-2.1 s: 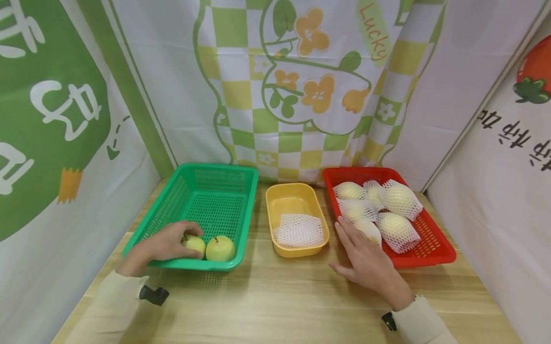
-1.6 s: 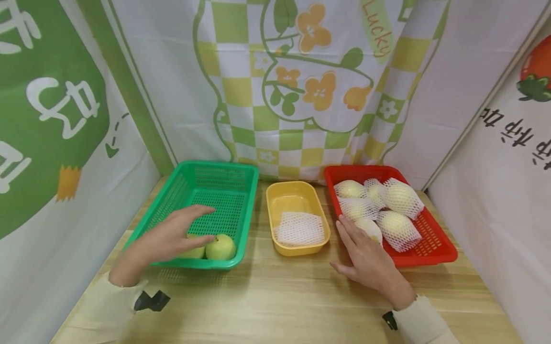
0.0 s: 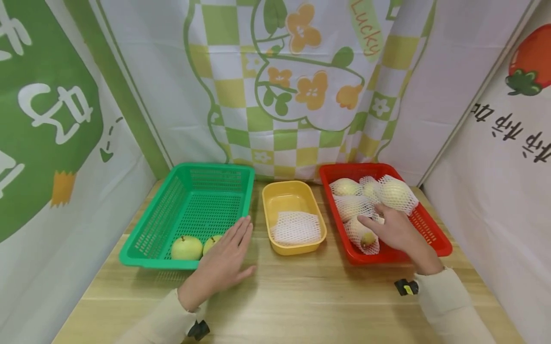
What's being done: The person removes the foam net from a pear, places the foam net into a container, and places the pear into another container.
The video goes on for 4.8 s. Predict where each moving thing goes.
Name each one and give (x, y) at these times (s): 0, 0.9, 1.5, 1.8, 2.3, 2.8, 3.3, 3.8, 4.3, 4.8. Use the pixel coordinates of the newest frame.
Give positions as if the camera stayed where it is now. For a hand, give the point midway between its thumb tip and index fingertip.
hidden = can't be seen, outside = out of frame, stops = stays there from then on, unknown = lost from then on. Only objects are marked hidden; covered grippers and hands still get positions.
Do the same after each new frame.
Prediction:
yellow-green pear: (362, 231) (360, 229) (371, 216) (346, 228) (306, 266) (293, 280) stops
white foam net: (363, 235) (358, 230) (369, 218) (343, 230) (301, 268) (289, 281) (292, 282) (293, 281) (294, 279) (297, 278)
left hand: (247, 244) (247, 244) (247, 243) (247, 243) (247, 243) (247, 244) (259, 253) (256, 284) (271, 276) (281, 275)
right hand: (354, 212) (349, 234) (358, 226) (334, 229) (296, 264) (285, 275) (288, 276) (295, 273) (292, 275) (288, 276)

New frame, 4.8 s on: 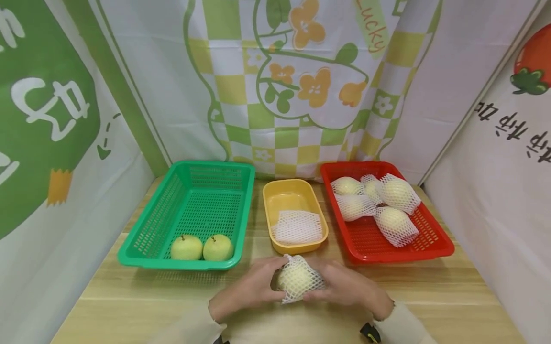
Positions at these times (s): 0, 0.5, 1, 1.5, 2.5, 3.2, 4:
yellow-green pear: (294, 280) (290, 278) (275, 280) (273, 284) (262, 282) stops
white foam net: (299, 279) (298, 278) (292, 280) (294, 285) (309, 232) (288, 215) (288, 226)
left hand: (283, 275) (280, 276) (270, 276) (276, 281) (262, 283) stops
right hand: (289, 276) (292, 277) (294, 279) (285, 281) (303, 230) (281, 203) (278, 226)

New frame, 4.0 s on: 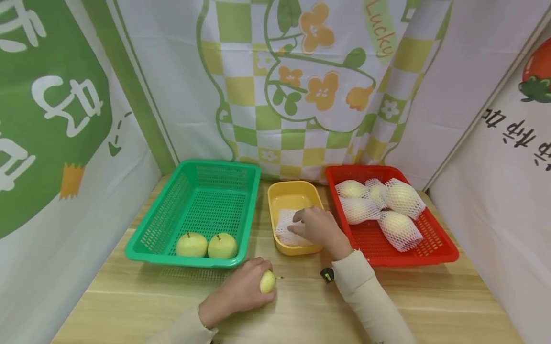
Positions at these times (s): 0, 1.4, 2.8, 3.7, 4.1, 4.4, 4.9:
yellow-green pear: (264, 281) (261, 287) (235, 242) (173, 222) (174, 226) (179, 229) (180, 228)
left hand: (265, 283) (259, 286) (236, 239) (175, 218) (176, 224) stops
right hand: (283, 226) (304, 216) (323, 240) unknown

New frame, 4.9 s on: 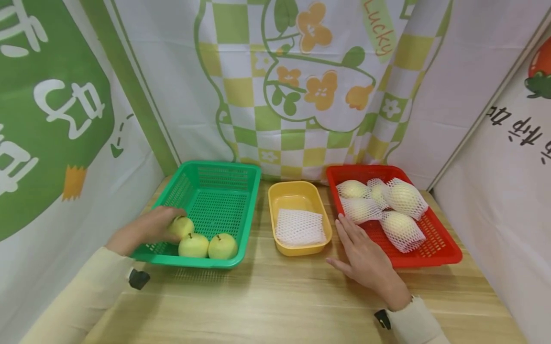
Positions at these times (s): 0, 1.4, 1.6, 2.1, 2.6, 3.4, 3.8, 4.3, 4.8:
yellow-green pear: (405, 198) (405, 198) (405, 198) (400, 194) (400, 191) (399, 190) (392, 179) (362, 205) (316, 264)
white foam net: (406, 199) (406, 199) (406, 199) (398, 192) (397, 191) (396, 189) (387, 179) (356, 204) (312, 264)
right hand: (324, 240) (324, 239) (327, 235) (373, 182) (382, 191) (385, 196) (376, 184) (346, 206) (306, 260)

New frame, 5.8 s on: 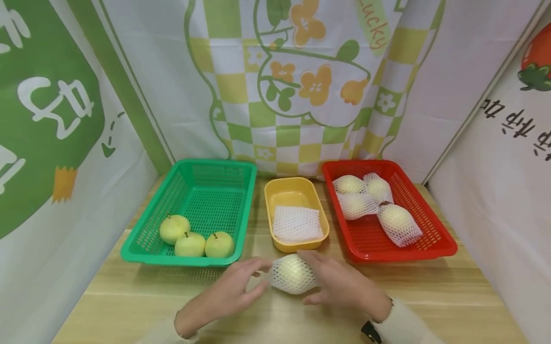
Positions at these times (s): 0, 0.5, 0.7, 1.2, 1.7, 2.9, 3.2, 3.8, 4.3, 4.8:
yellow-green pear: (294, 273) (297, 270) (298, 270) (299, 271) (290, 274) (275, 282) (275, 284) (265, 283) stops
white foam net: (293, 273) (298, 270) (300, 270) (300, 272) (298, 274) (289, 282) (294, 283) (320, 253) (300, 224) (298, 222)
left hand: (264, 271) (271, 267) (278, 264) (287, 265) (281, 269) (273, 279) (275, 282) (261, 280) stops
right hand: (292, 274) (298, 269) (298, 269) (292, 269) (296, 277) (284, 282) (288, 283) (310, 250) (292, 219) (286, 215)

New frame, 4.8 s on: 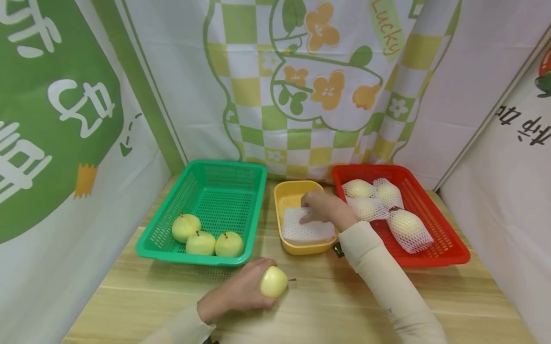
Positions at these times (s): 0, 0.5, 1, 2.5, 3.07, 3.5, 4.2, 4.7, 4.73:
yellow-green pear: (273, 282) (273, 281) (275, 281) (269, 289) (251, 257) (218, 213) (211, 218) (215, 222) (215, 222)
left hand: (270, 281) (270, 280) (272, 280) (266, 287) (253, 254) (221, 211) (213, 214) (216, 219) (216, 218)
right hand: (295, 217) (298, 222) (289, 231) (336, 245) (336, 244) unknown

